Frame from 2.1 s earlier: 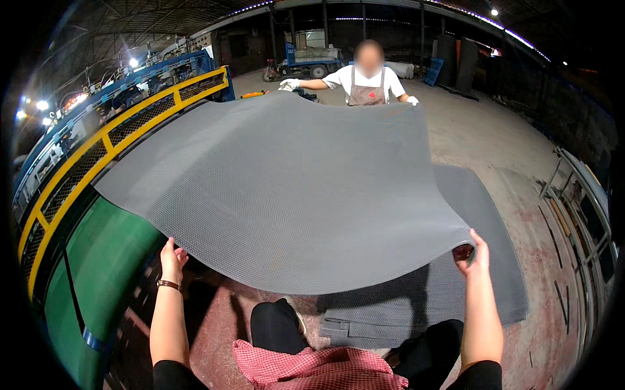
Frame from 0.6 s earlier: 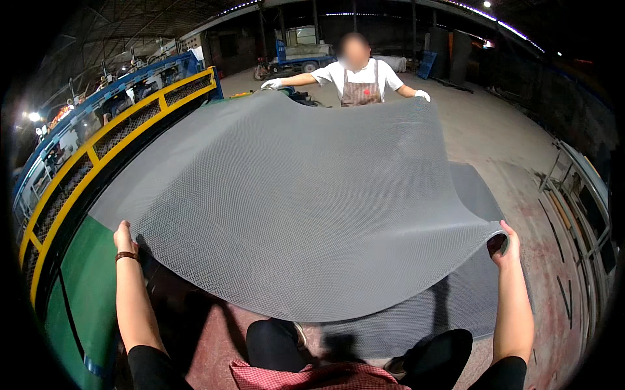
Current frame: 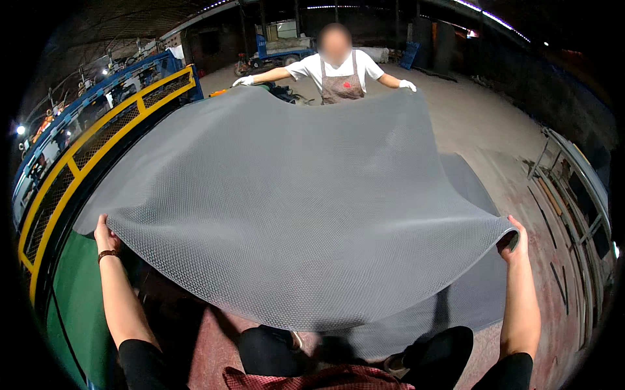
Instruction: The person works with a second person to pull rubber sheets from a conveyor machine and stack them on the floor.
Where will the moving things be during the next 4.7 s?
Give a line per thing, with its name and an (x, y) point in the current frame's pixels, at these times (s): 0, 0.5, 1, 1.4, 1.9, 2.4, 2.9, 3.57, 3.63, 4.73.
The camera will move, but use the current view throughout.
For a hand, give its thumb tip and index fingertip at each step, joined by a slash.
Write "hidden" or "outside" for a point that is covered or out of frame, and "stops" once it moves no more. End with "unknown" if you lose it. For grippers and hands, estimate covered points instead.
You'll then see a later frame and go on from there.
gray textured rubber sheet: (288, 195) (410, 213) (462, 248) (450, 244) (446, 229) (450, 242) (453, 247) (440, 239) (439, 238) (416, 243)
left hand: (106, 213)/(107, 217) (283, 149)/(281, 113) (445, 315)/(456, 310) (415, 334)/(423, 328) (408, 339)/(418, 330) (354, 350)/(363, 345) (329, 343)/(342, 340) (320, 345)/(330, 333) (318, 345)/(328, 333) (158, 275)/(146, 256)
right hand: (510, 216)/(505, 218) (551, 251)/(545, 251) (491, 314)/(496, 309) (461, 294)/(474, 274) (491, 263)/(488, 264) (475, 321)/(473, 322) (500, 308)/(494, 314) (494, 310)/(489, 316) (492, 312)/(487, 318) (455, 317)/(456, 314)

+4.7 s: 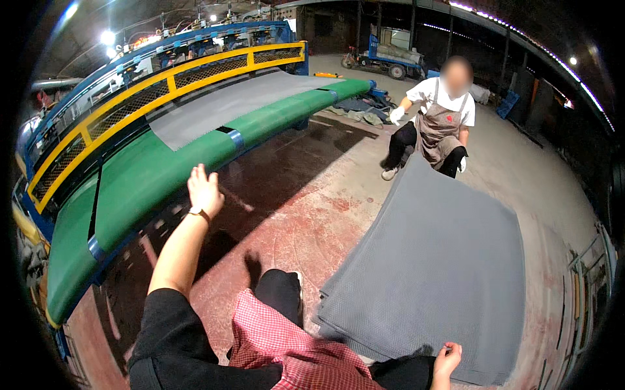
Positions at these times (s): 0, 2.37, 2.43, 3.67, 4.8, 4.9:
gray textured rubber sheet: (234, 102) (272, 114) (272, 113) (285, 134) (308, 158) (309, 157)
left hand: (217, 194)/(214, 174) (239, 169)/(232, 168) (240, 169)/(231, 171) (312, 220)/(307, 219) (268, 267)/(268, 259) (253, 264)/(252, 255)
right hand: (445, 349)/(447, 347) (453, 350)/(453, 352) (452, 350)/(453, 351) (402, 296)/(397, 296) (371, 267)/(370, 266) (377, 268)/(374, 266)

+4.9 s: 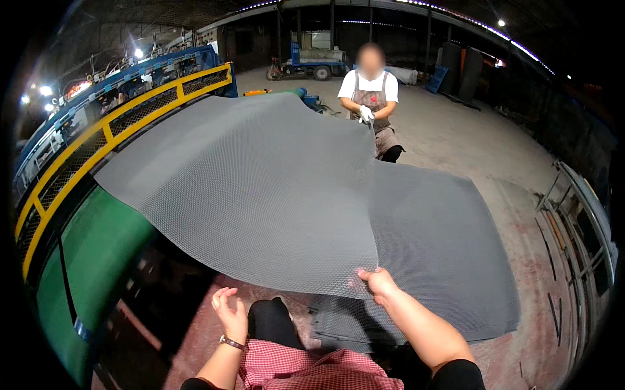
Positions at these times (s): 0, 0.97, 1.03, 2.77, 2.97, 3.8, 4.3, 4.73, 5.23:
gray textured rubber sheet: (259, 180) (280, 184) (279, 185) (258, 192) (262, 193) (398, 212) (451, 250) (450, 269) (442, 257)
left hand: (239, 302)/(236, 295) (224, 307)/(222, 300) (223, 307)/(221, 300) (165, 211)/(168, 214) (162, 208)/(168, 208) (182, 147)/(178, 150) (442, 312)/(436, 310) (422, 330)/(434, 325) (380, 334)/(398, 329)
right hand: (359, 271)/(355, 270) (404, 262)/(404, 263) (404, 262)/(406, 263) (524, 201)/(518, 201) (518, 207)/(510, 210) (523, 245)/(528, 242) (498, 317)/(511, 310) (460, 304)/(477, 292) (463, 271)/(462, 273)

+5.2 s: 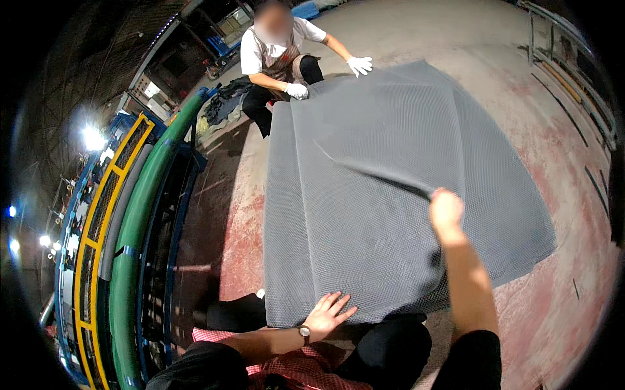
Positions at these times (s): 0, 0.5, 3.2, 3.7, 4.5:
gray textured rubber sheet: (391, 190) (385, 185) (393, 187) (351, 191) (326, 197)
gray textured rubber sheet: (119, 205) (119, 205) (119, 205) (119, 205) (107, 239)
left hand: (335, 317)/(355, 307) (288, 320)/(305, 310) (292, 306)/(292, 303) (293, 310)/(295, 305) (136, 295)/(127, 282)
right hand: (438, 194)/(440, 196) (470, 269)/(470, 267) (531, 258)/(533, 263) (489, 252)/(492, 248) (382, 295)/(386, 283)

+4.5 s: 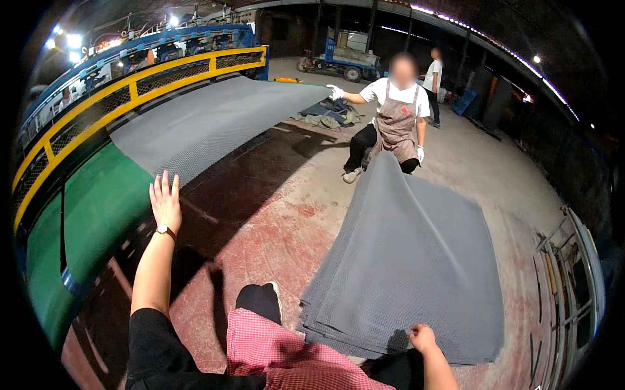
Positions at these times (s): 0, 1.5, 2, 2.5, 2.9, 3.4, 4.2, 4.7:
gray textured rubber sheet: (210, 117) (236, 132) (247, 150) (257, 151) (258, 150) (267, 158) (278, 168) (288, 167)
left hand: (171, 198)/(175, 176) (219, 210)/(222, 200) (251, 241)/(256, 225) (212, 259)/(205, 242) (198, 256)/(192, 242) stops
right hand: (407, 336)/(411, 329) (280, 212)/(259, 229) (275, 223)/(273, 225) (314, 243)/(310, 243) (333, 249)/(331, 250) (356, 260)/(354, 261) (382, 274)/(381, 273) (417, 266)/(415, 265)

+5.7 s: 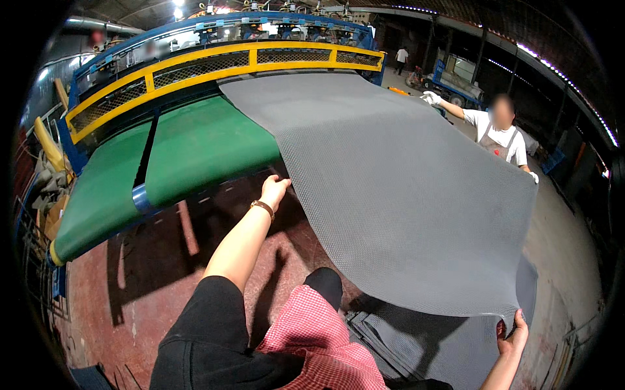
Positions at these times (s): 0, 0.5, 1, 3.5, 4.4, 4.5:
gray textured rubber sheet: (395, 185) (398, 187) (396, 188) (478, 328) (476, 318) (474, 315)
left hand: (288, 181)/(275, 175) (285, 160)/(282, 163) (285, 156)/(284, 161) (374, 318)/(390, 325) (350, 312)/(368, 316) (355, 311)/(368, 315)
right hand: (521, 308)/(516, 311) (529, 312)/(523, 315) (526, 311)/(522, 313) (489, 387)/outside outside outside

